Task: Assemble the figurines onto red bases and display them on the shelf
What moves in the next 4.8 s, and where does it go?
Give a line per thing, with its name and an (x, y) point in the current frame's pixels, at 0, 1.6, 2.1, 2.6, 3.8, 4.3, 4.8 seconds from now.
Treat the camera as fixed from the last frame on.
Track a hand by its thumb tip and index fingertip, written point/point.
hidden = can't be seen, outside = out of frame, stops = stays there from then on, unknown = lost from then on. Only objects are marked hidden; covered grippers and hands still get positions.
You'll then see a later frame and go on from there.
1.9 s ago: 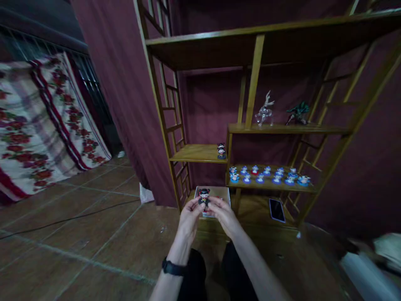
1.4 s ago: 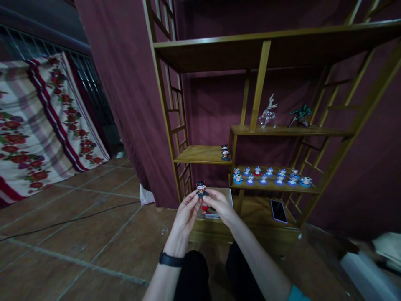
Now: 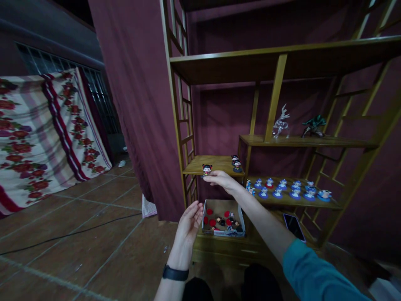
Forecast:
black-haired figurine on a dark base: (207, 171) (196, 160) (196, 159) hidden (197, 159) stops
left hand: (199, 208)/(198, 202) (187, 246)/(186, 241) (189, 248)/(187, 243) (191, 248)/(189, 243) (204, 218)/(203, 214) (199, 215)/(199, 211) (200, 214)/(199, 211)
right hand: (204, 179)/(205, 178) (194, 166)/(198, 164) (195, 165)/(197, 165) unknown

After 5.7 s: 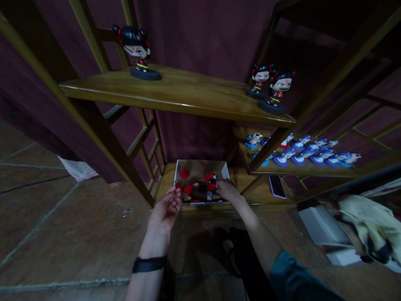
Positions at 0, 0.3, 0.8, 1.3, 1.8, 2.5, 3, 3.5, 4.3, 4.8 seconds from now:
black-haired figurine with red hair ties: (199, 186) (199, 186) (199, 186) (199, 186) (199, 186) (199, 186) (200, 183) (204, 178) (199, 182) (196, 186)
round dark grey base: hidden (194, 192) (178, 192) (166, 193) (167, 194) (169, 193) (173, 191) (178, 191) (182, 190) (185, 190)
left hand: (175, 195)/(174, 188) (189, 195)/(191, 192) (178, 195)/(177, 189) (167, 195)/(166, 189) (168, 196)/(167, 189) (169, 196)/(168, 190) (173, 194)/(172, 188) (177, 196)/(174, 190) (179, 193)/(178, 191) (183, 192)/(182, 191)
right hand: (219, 190)/(217, 189) (199, 194)/(196, 191) (221, 174)/(216, 173) (207, 199)/(199, 202) (203, 195)/(197, 196) (207, 185)/(201, 181) (207, 186)/(201, 179) (204, 182)/(204, 177) (198, 186)/(196, 181) (194, 192)/(191, 186)

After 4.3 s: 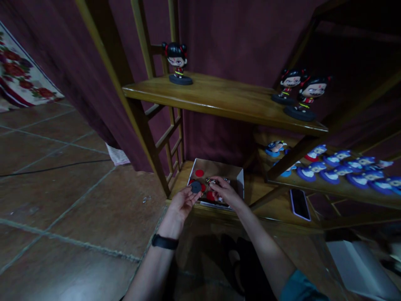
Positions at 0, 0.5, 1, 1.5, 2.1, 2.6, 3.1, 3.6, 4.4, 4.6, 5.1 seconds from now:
black-haired figurine with red hair ties: (212, 182) (207, 187) (206, 188) (205, 189) (207, 189) (207, 190) (207, 190) (209, 190) (207, 187) stops
round dark grey base: (196, 186) (199, 187) (200, 187) (201, 189) (202, 190) (202, 192) (202, 192) (203, 191) stops
left hand: (193, 188)/(192, 187) (196, 189)/(196, 187) (199, 189)/(198, 187) (201, 188)/(200, 187) (202, 189)/(201, 189) (202, 189)/(201, 190) (202, 189)/(202, 190) (203, 188)/(202, 190) (201, 190)/(200, 188) (203, 191)/(202, 184) (202, 190)/(202, 185)

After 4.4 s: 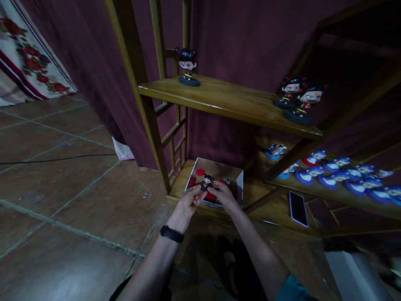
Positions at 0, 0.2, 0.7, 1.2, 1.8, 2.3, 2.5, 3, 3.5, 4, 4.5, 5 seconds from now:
left hand: (201, 187)/(200, 186) (202, 188)/(203, 182) (201, 188)/(202, 183) (201, 187)/(201, 184) (203, 187)/(203, 182) (209, 190)/(203, 181) (210, 192)/(206, 180) (209, 192)/(205, 180) (209, 194)/(207, 181) (206, 193)/(208, 182) (205, 196)/(208, 182) (206, 197)/(208, 184)

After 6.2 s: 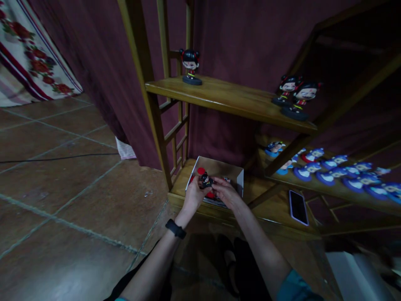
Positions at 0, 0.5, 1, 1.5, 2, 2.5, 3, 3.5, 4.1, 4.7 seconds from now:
black-haired figurine with red hair ties: (205, 180) (208, 181) (205, 183) (207, 182) (212, 184) (213, 184) (209, 178) (213, 179) (210, 178) (209, 179)
round dark grey base: (203, 184) (210, 186) (210, 184) (209, 185) (211, 187) (211, 189) (207, 184) stops
left hand: (211, 189)/(206, 180) (207, 184)/(205, 182) (205, 186)/(204, 183) (205, 186)/(202, 183) (205, 182)/(206, 183) (208, 187)/(207, 185) stops

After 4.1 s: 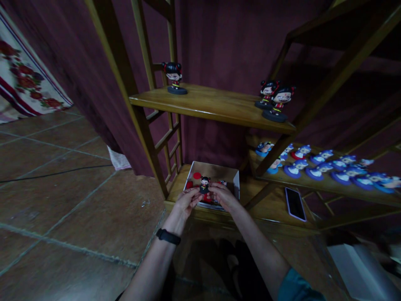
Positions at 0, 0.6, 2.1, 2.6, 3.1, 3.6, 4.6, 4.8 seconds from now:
black-haired figurine with red hair ties: (205, 183) (203, 184) (202, 181) (203, 183) (208, 187) (209, 188) (208, 192) (209, 192)
left hand: (200, 189)/(199, 189) (202, 191)/(201, 186) (208, 193)/(203, 185) (209, 194)/(206, 185) (208, 200)/(208, 188) (209, 199)/(205, 185) (201, 201)/(202, 193) (201, 201)/(202, 193)
right hand: (208, 189)/(207, 187) (208, 190)/(205, 185) (208, 191)/(204, 184) (208, 193)/(205, 183) (211, 198)/(209, 187) (212, 198)/(212, 187) (208, 201)/(208, 189) (208, 200)/(208, 189)

